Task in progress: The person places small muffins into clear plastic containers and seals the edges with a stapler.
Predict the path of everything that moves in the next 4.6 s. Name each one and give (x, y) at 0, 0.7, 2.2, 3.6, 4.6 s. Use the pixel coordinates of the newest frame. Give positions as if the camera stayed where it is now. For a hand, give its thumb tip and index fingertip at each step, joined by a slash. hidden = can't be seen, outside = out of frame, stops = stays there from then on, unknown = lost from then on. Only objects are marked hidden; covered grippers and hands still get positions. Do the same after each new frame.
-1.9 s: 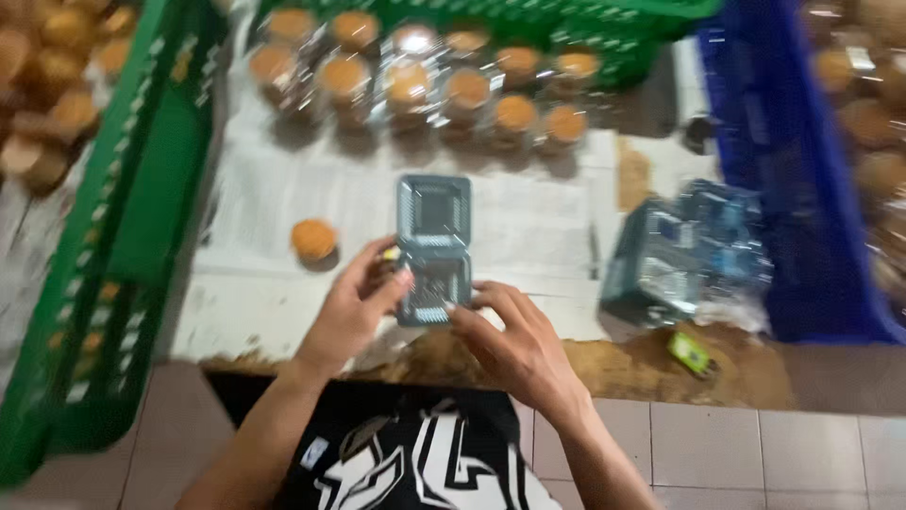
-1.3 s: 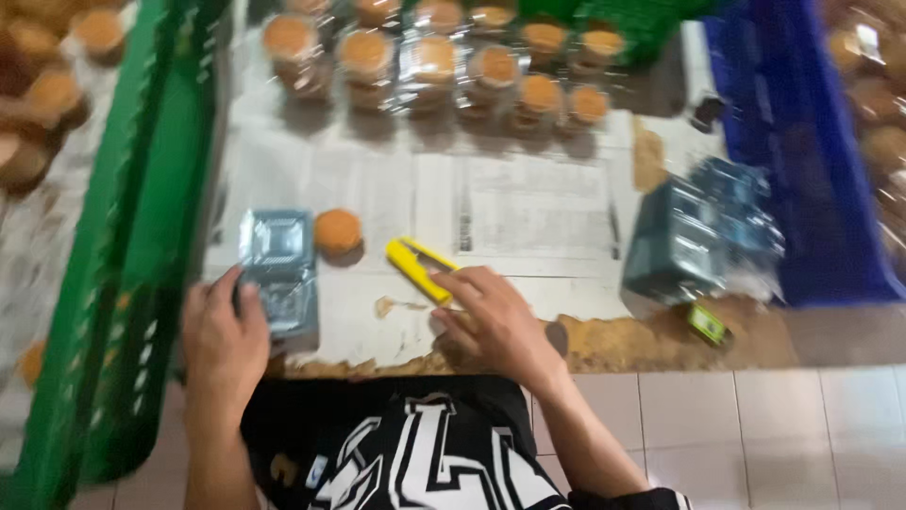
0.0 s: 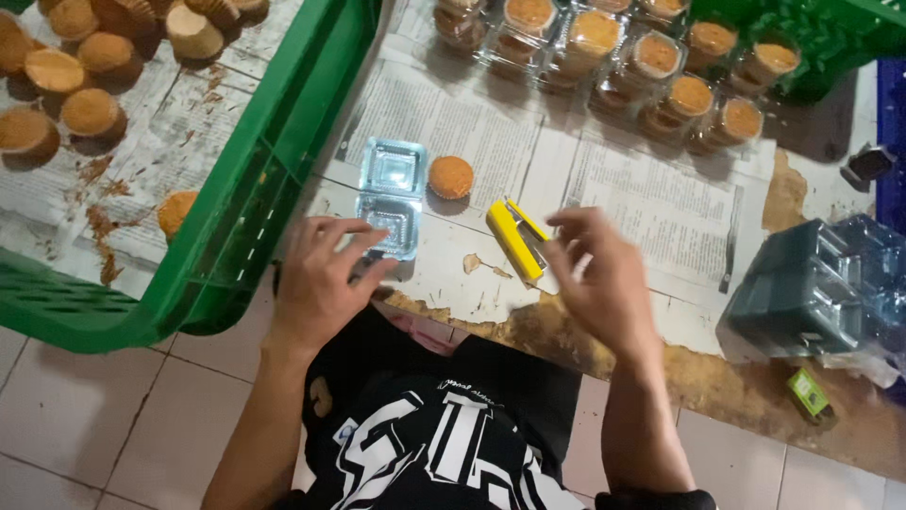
stack of open bluish plastic containers: (389, 197) (367, 197) (375, 198) (375, 198) (374, 207)
clear plastic clamshell container: hidden hidden (441, 212) (391, 251) (515, 46)
left hand: (397, 260)/(384, 235) (383, 255)/(378, 249) (445, 271)/(439, 273) (375, 231)/(371, 198) (325, 219)/(363, 191)
right hand: (548, 246)/(555, 224) (416, 273)/(405, 223) (472, 242)/(448, 266) (461, 201)/(464, 142) (551, 129)/(590, 76)

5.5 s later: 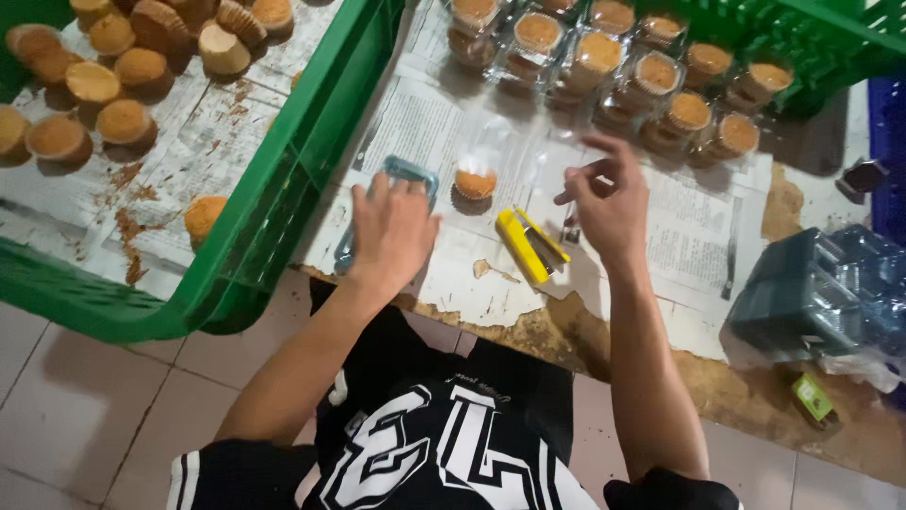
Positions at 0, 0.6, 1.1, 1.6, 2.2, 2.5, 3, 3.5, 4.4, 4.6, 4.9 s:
clear plastic clamshell container: (517, 156) (439, 299) (441, 290) (487, 289) (517, 292) (542, 277) (531, 293) (510, 293) (499, 276) (495, 281) (502, 287)
small golden muffin: (476, 181) (476, 181) (487, 162) (504, 245) (532, 248) (543, 275) (531, 291) (512, 293) (502, 276) (498, 282) (504, 287)
yellow stapler: (531, 244) (531, 244) (531, 244) (531, 244) (531, 244) (531, 244) (531, 244) (531, 244) (523, 242) (587, 208) (652, 252)
left hand: (434, 221)/(418, 202) (425, 217)/(460, 210) (422, 221)/(437, 201) (475, 236)/(495, 210) (505, 240)/(516, 203) (523, 265)/(549, 232) (540, 295)/(545, 268) (528, 289)/(525, 265) (519, 263)/(512, 245) (514, 267)/(508, 248) (524, 278)/(520, 258)
right hand: (575, 171)/(586, 137) (494, 171)/(481, 139) (487, 190)/(492, 121) (508, 278)/(503, 211) (533, 326)/(536, 321) (552, 299)/(564, 290) (560, 289)/(563, 279) (548, 280)/(543, 277) (526, 279)/(538, 234) (594, 240)/(588, 216) (628, 300)/(616, 230)

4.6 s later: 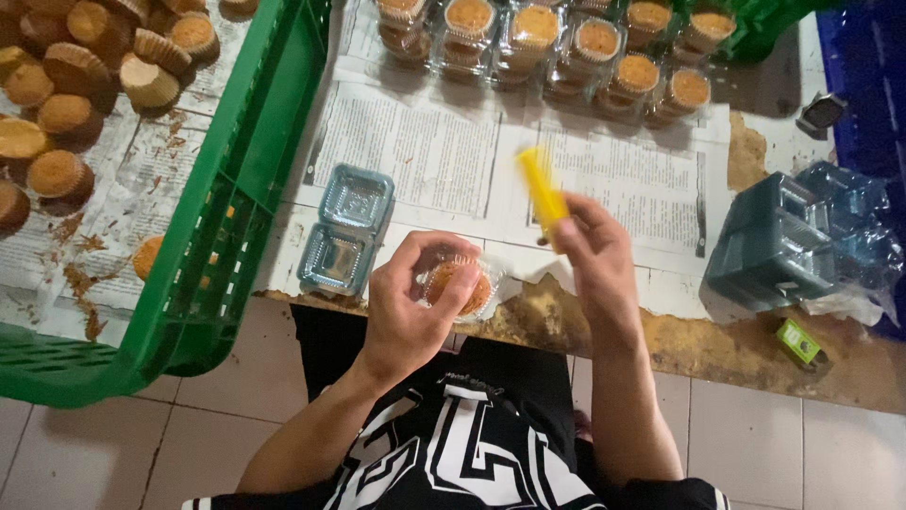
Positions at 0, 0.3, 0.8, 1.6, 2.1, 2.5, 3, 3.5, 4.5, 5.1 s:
clear plastic clamshell container: (457, 285) (466, 289) (479, 300) (491, 299) (500, 298) (504, 300) (505, 301) (508, 303) (504, 318) (497, 323)
small golden muffin: (459, 286) (465, 291) (476, 301) (488, 300) (496, 300) (500, 302) (503, 301) (506, 305) (501, 317) (495, 325)
yellow stapler: (544, 193) (607, 233) (596, 262) (579, 266) (645, 268) (637, 291) (610, 277) (615, 285) (700, 289) (629, 304)
left hand: (474, 267)/(466, 248) (485, 277)/(480, 257) (512, 300)/(498, 269) (522, 306)/(508, 268) (533, 310)/(517, 272) (540, 319)/(524, 257) (538, 330)/(509, 234) (546, 346)/(523, 237) (535, 325)/(520, 287) (535, 344)/(517, 300)
right hand: (556, 225)/(549, 199) (593, 284)/(576, 212) (566, 313)/(562, 237) (553, 317)/(547, 243) (632, 314)/(621, 236) (597, 336)/(612, 254) (584, 322)/(582, 250) (572, 322)/(577, 274) (680, 338)/(674, 256) (593, 349)/(600, 276)

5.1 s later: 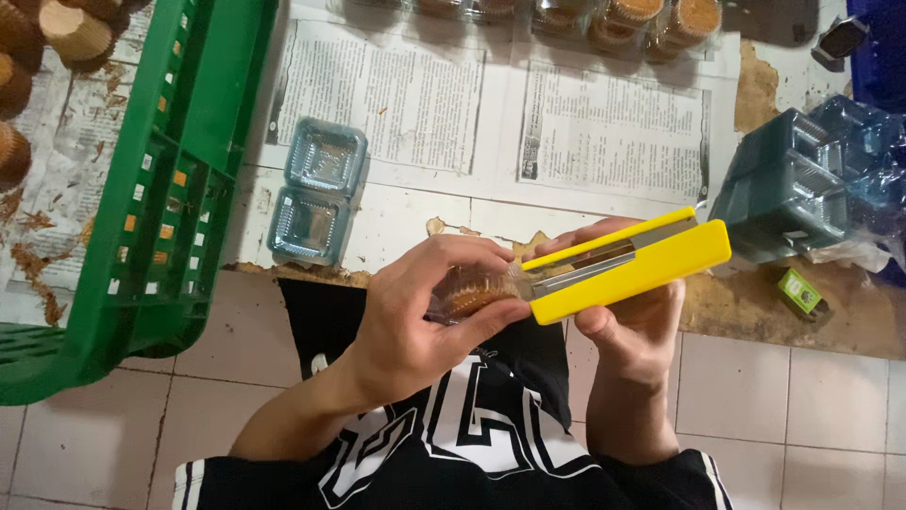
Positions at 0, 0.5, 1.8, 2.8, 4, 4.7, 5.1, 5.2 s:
clear plastic clamshell container: (477, 292) (478, 295) (479, 306) (472, 303) (478, 316) (480, 309) stops
small golden muffin: (476, 293) (476, 295) (477, 306) (472, 303) (477, 318) (475, 309) stops
yellow stapler: (626, 264) (602, 249) (685, 269) (605, 265) (616, 287) (664, 263) (575, 191) (557, 193)
left hand: (520, 314)/(499, 265) (528, 328)/(509, 264) (509, 322)/(506, 272) (512, 323)/(510, 250) (520, 331)/(516, 290) (504, 311)/(508, 278) (505, 310)/(494, 262) (506, 306)/(496, 271)
right hand: (586, 316)/(594, 233) (570, 304)/(560, 235) (642, 321)/(648, 223) (569, 306)/(571, 254) (564, 331)/(572, 267) (657, 315)/(649, 222) (544, 219)/(580, 199) (539, 213)/(577, 187)

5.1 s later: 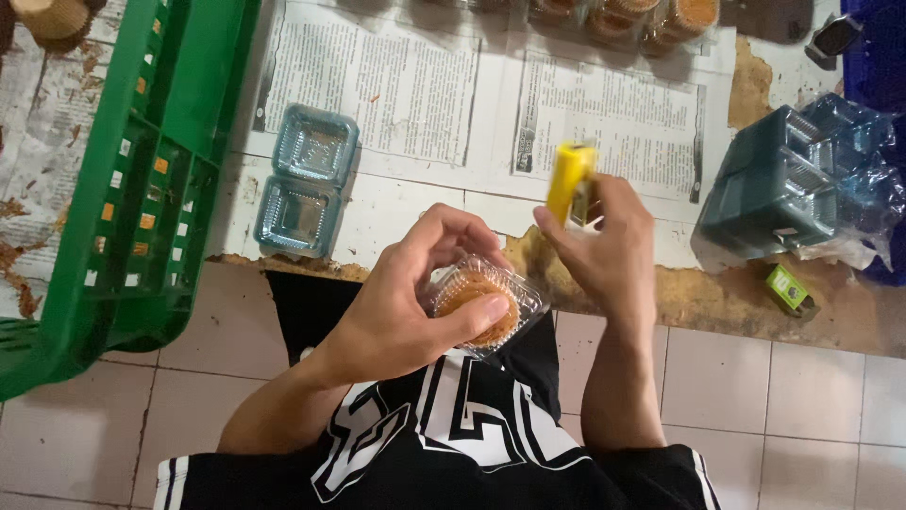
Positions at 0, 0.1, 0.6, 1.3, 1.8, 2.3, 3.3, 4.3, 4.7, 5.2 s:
clear plastic clamshell container: (481, 306) (480, 302) (466, 280) (479, 288) (470, 268) (455, 323) (460, 290) (466, 266) stops
small golden muffin: (476, 307) (474, 303) (461, 283) (476, 291) (464, 269) (447, 325) (455, 293) (463, 265) stops
yellow stapler: (572, 184) (554, 186) stops
left hand: (503, 303)/(492, 255) (503, 300)/(494, 264) (499, 283)/(486, 248) (510, 296)/(499, 259) (496, 281)/(495, 249) (476, 330)/(482, 297) (483, 305)/(477, 262) (477, 291)/(471, 279) (480, 315)/(478, 306) (483, 306)/(498, 327)
right hand: (540, 212)/(576, 193) (535, 206)/(573, 181) (506, 247)/(509, 251) (528, 259)/(526, 258) (512, 254)/(513, 259) (505, 308)/(507, 299) (489, 271)/(502, 277) (512, 274)/(519, 272) (499, 297)/(501, 288) (518, 304)/(514, 306)

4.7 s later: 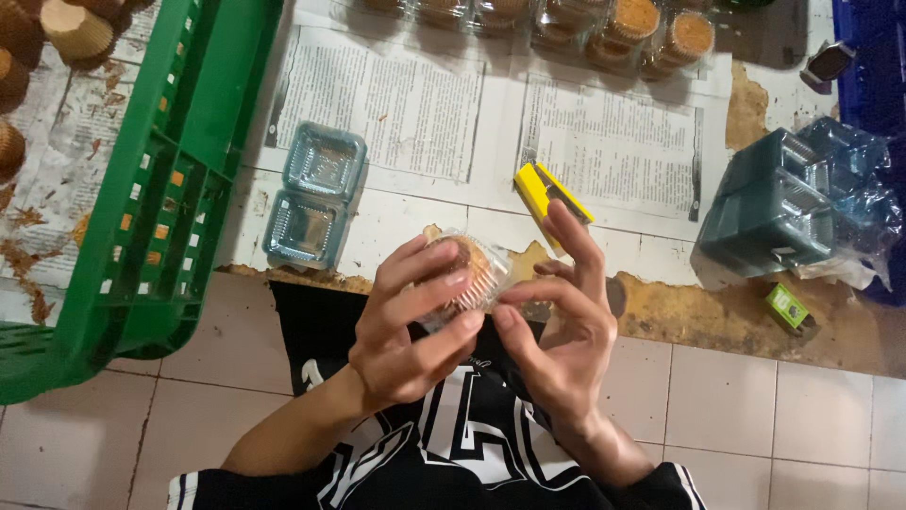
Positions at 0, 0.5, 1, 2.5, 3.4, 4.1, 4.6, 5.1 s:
clear plastic clamshell container: (464, 276) (468, 273) (465, 258) (463, 374) (445, 409) (478, 319) (461, 263) (487, 270)
small golden muffin: (462, 276) (463, 276) (461, 258) (462, 377) (443, 413) (473, 320) (463, 266) (486, 271)
left hand: (480, 326)/(477, 316) (483, 317)/(497, 338) (483, 289)/(495, 311) (466, 344)/(475, 354) (455, 380)/(461, 386) (493, 274)/(495, 284) (468, 227)/(470, 225) (481, 274)/(485, 222)
right hand: (499, 308)/(501, 300) (517, 315)/(513, 317) (514, 286)/(465, 259) (479, 358)/(491, 342) (462, 383)/(470, 373) (500, 281)/(509, 280) (541, 215)/(531, 208) (544, 245)/(526, 233)

